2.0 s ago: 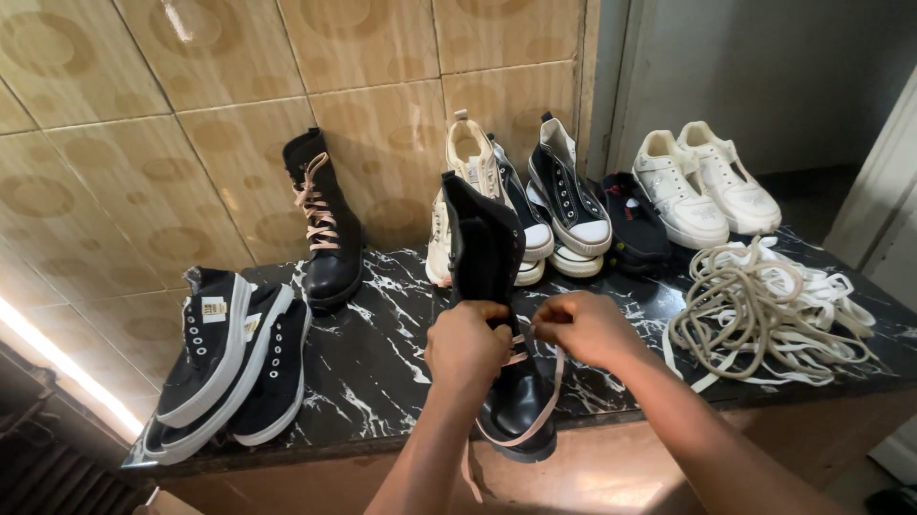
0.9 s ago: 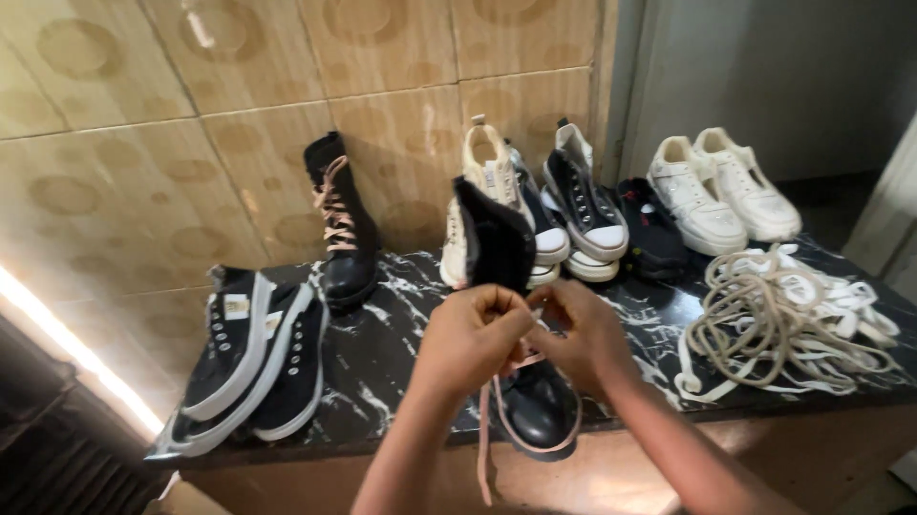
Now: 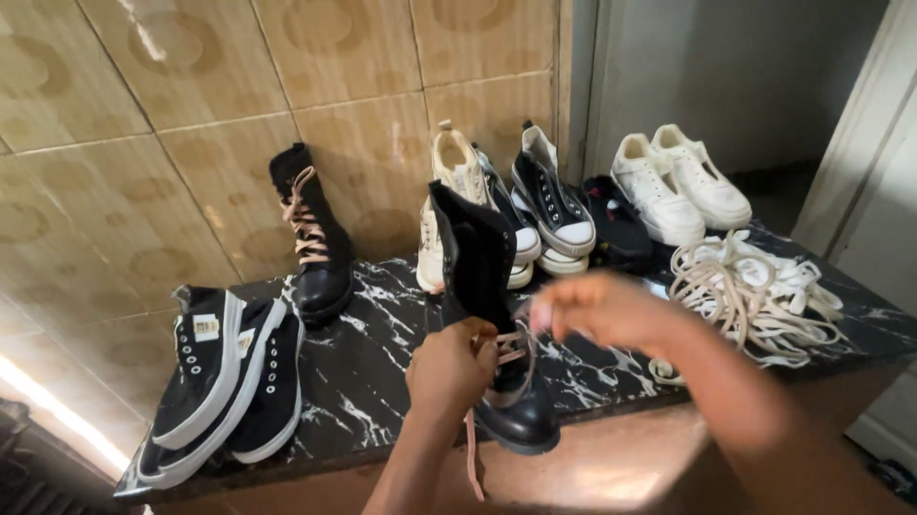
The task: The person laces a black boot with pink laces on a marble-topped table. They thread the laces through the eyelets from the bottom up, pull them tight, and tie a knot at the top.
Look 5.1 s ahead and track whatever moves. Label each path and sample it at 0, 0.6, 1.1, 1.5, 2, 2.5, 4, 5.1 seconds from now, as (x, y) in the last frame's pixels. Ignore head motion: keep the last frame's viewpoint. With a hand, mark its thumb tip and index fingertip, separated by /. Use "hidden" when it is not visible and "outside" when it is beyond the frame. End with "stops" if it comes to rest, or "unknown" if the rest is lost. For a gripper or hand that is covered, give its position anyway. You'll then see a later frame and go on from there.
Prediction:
black boot: (487, 322) (469, 330) (469, 325) (462, 324) (463, 320) (466, 320) (462, 325) (463, 344)
pink shoelace: (510, 348) (490, 353) (482, 351) (479, 347) (479, 347) (478, 347) (471, 356) (468, 365)
left hand: (488, 344)/(486, 329) (476, 362)/(458, 351) (506, 379)/(453, 359) (501, 368)/(449, 350) (456, 333)/(453, 345) (461, 327)/(458, 341) (432, 272)/(452, 210) (443, 240)/(429, 218)
right hand: (547, 325)/(536, 328) (514, 338)/(553, 344) (501, 294)/(506, 311) (511, 291)/(513, 308) (487, 381)/(500, 355) (482, 381)/(496, 352) (470, 287)/(483, 280) (456, 388)/(488, 332)

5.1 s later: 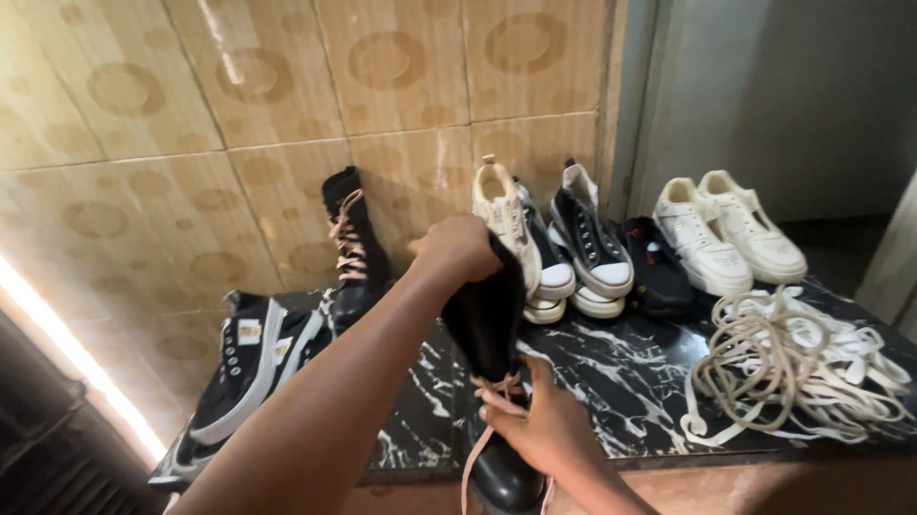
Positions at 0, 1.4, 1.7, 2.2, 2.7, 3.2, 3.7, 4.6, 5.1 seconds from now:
black boot: (496, 369) (490, 340) (490, 340) (490, 340) (490, 340) (487, 339) (477, 344) (450, 336) (441, 336)
pink shoelace: (499, 392) (514, 366) (521, 355) (546, 377) (509, 415) (493, 369) (472, 380) (451, 363) (464, 362)
left hand: (486, 267)/(475, 244) (488, 347)/(491, 346) (492, 352)/(501, 353) (508, 386)/(520, 410) (491, 428)/(503, 441) (470, 349)/(451, 341) (458, 349)/(458, 342) (442, 339)/(449, 340) (414, 334)/(417, 334)
right hand: (484, 413)/(522, 362) (555, 357)/(551, 374) (574, 354)/(568, 350) (638, 345)/(632, 354) (681, 322)/(662, 316) (503, 347)/(493, 327) (464, 355)/(473, 338) (445, 330)/(451, 315) (469, 356)/(479, 323)

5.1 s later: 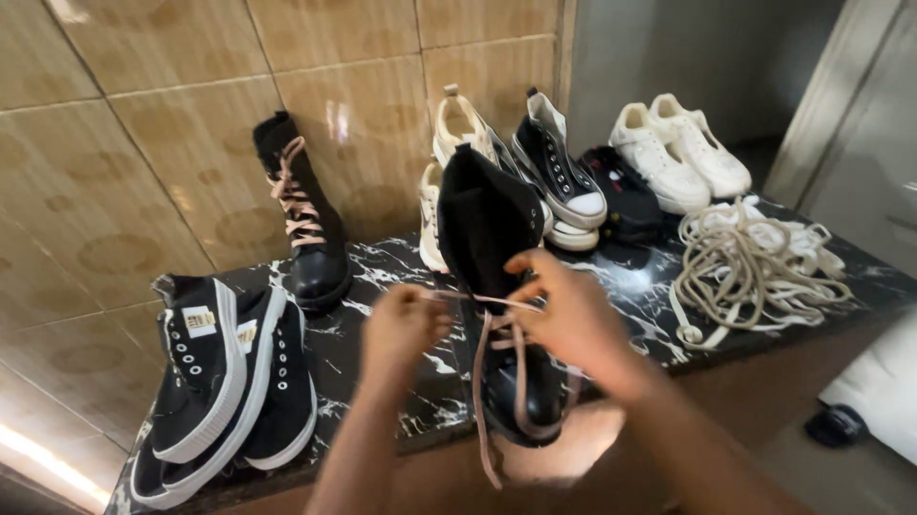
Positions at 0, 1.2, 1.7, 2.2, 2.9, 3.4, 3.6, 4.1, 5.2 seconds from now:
black boot: (502, 295) (478, 324) (473, 330) (500, 315) (484, 324) (520, 301) stops
pink shoelace: (502, 320) (478, 332) (478, 342) (503, 334) (489, 348) (520, 328) (521, 326) (516, 329) (524, 321)
left hand: (430, 301)/(431, 301) (258, 368)/(245, 367) (392, 330)/(389, 327) (454, 302)/(456, 327) (433, 352)/(428, 332) (458, 290)/(490, 316) (477, 281)/(493, 313) (475, 314)/(477, 315) (491, 308)/(464, 308)
right hand: (513, 313)/(516, 276) (453, 396)/(497, 408) (477, 380)/(487, 381) (530, 334)/(518, 347) (508, 366)/(506, 377) (527, 356)/(522, 368) (525, 359)/(521, 368) (528, 357)/(523, 370) (673, 224)/(664, 214)

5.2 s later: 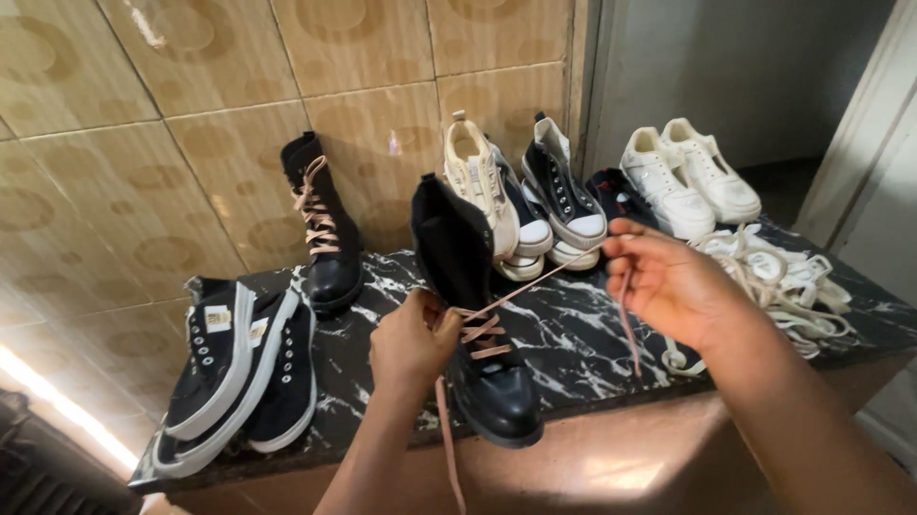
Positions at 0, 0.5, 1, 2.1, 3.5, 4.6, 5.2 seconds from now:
pink shoelace: (483, 326) (519, 347) (487, 344) (493, 345) (473, 328) (462, 354) (456, 354)
left hand: (454, 313)/(434, 312) (520, 246)/(516, 240) (484, 326)/(475, 338) (481, 301)/(476, 300) (424, 317)/(425, 327) (420, 304)/(423, 303) (424, 302)/(424, 294)
right hand: (627, 244)/(620, 234) (593, 277)/(575, 273) (571, 316)/(557, 312) (503, 299)/(495, 301) (593, 266)/(585, 276) (452, 307)/(460, 294) (440, 295)/(445, 291)

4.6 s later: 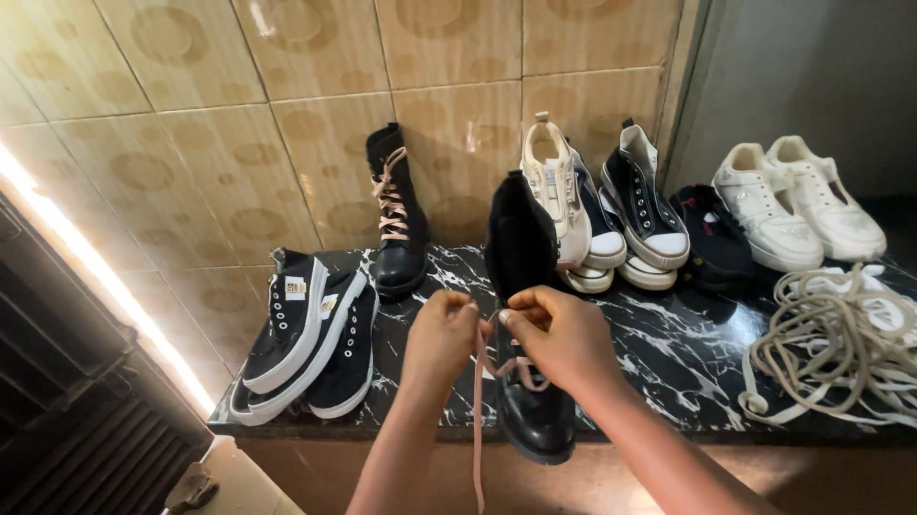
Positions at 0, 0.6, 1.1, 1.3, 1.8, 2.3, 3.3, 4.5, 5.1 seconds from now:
black boot: (527, 315) (511, 320) (526, 324) (526, 324) (523, 335) stops
pink shoelace: (507, 363) (501, 362) (526, 335) (515, 339) (524, 347) (531, 341) stops
left hand: (471, 307)/(473, 306) (475, 305)/(476, 297) (479, 339)/(480, 320) (476, 328)/(467, 298) (483, 316)/(471, 302) (501, 303)/(493, 309) (430, 328)/(420, 313) (459, 304)/(467, 306) (472, 273)/(482, 274)
right hand: (503, 315)/(512, 302) (492, 301)/(497, 297) (558, 222)/(556, 233) (557, 236)/(554, 239) (580, 213)/(578, 228) (542, 296)/(531, 306) (496, 433)/(460, 399) (648, 297)/(642, 285) (646, 309)/(634, 304)

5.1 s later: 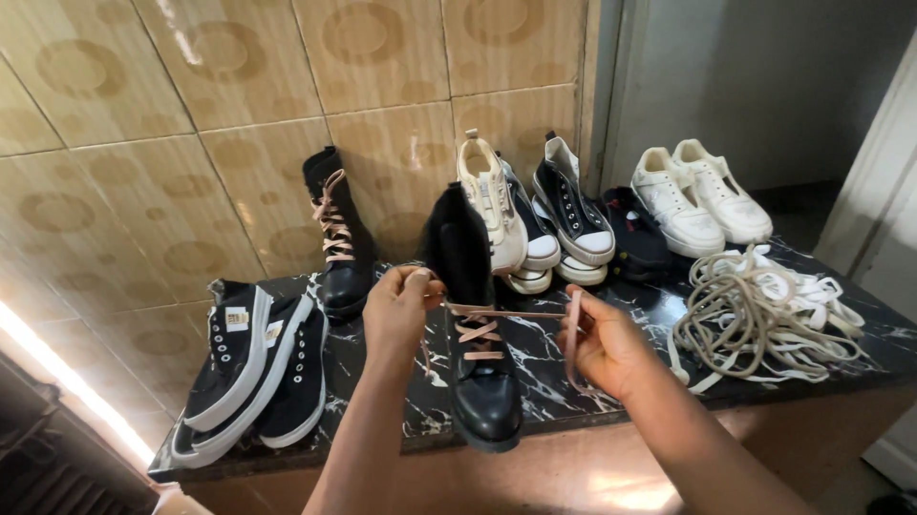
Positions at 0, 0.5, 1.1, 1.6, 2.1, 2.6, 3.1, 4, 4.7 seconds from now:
black boot: (471, 315) (471, 315) (471, 315) (492, 315) (488, 314) (480, 329) (489, 323) stops
pink shoelace: (479, 328) (487, 330) (470, 332) (503, 342) (502, 344) (493, 349) (492, 332) stops
left hand: (424, 272)/(433, 273) (446, 301)/(442, 265) (561, 285)/(569, 290) (479, 284)/(481, 270) (487, 301)/(491, 286) (479, 282)/(468, 281) (477, 264)/(483, 267) (488, 341)/(449, 320) (462, 315)/(460, 323)
right hand: (586, 293)/(576, 289) (632, 261)/(628, 210) (713, 259)/(695, 249) (551, 293)/(540, 271) (512, 299)/(517, 275) (512, 322)/(511, 282) (504, 248)/(500, 252) (507, 266)/(501, 282) (516, 256)/(511, 274)

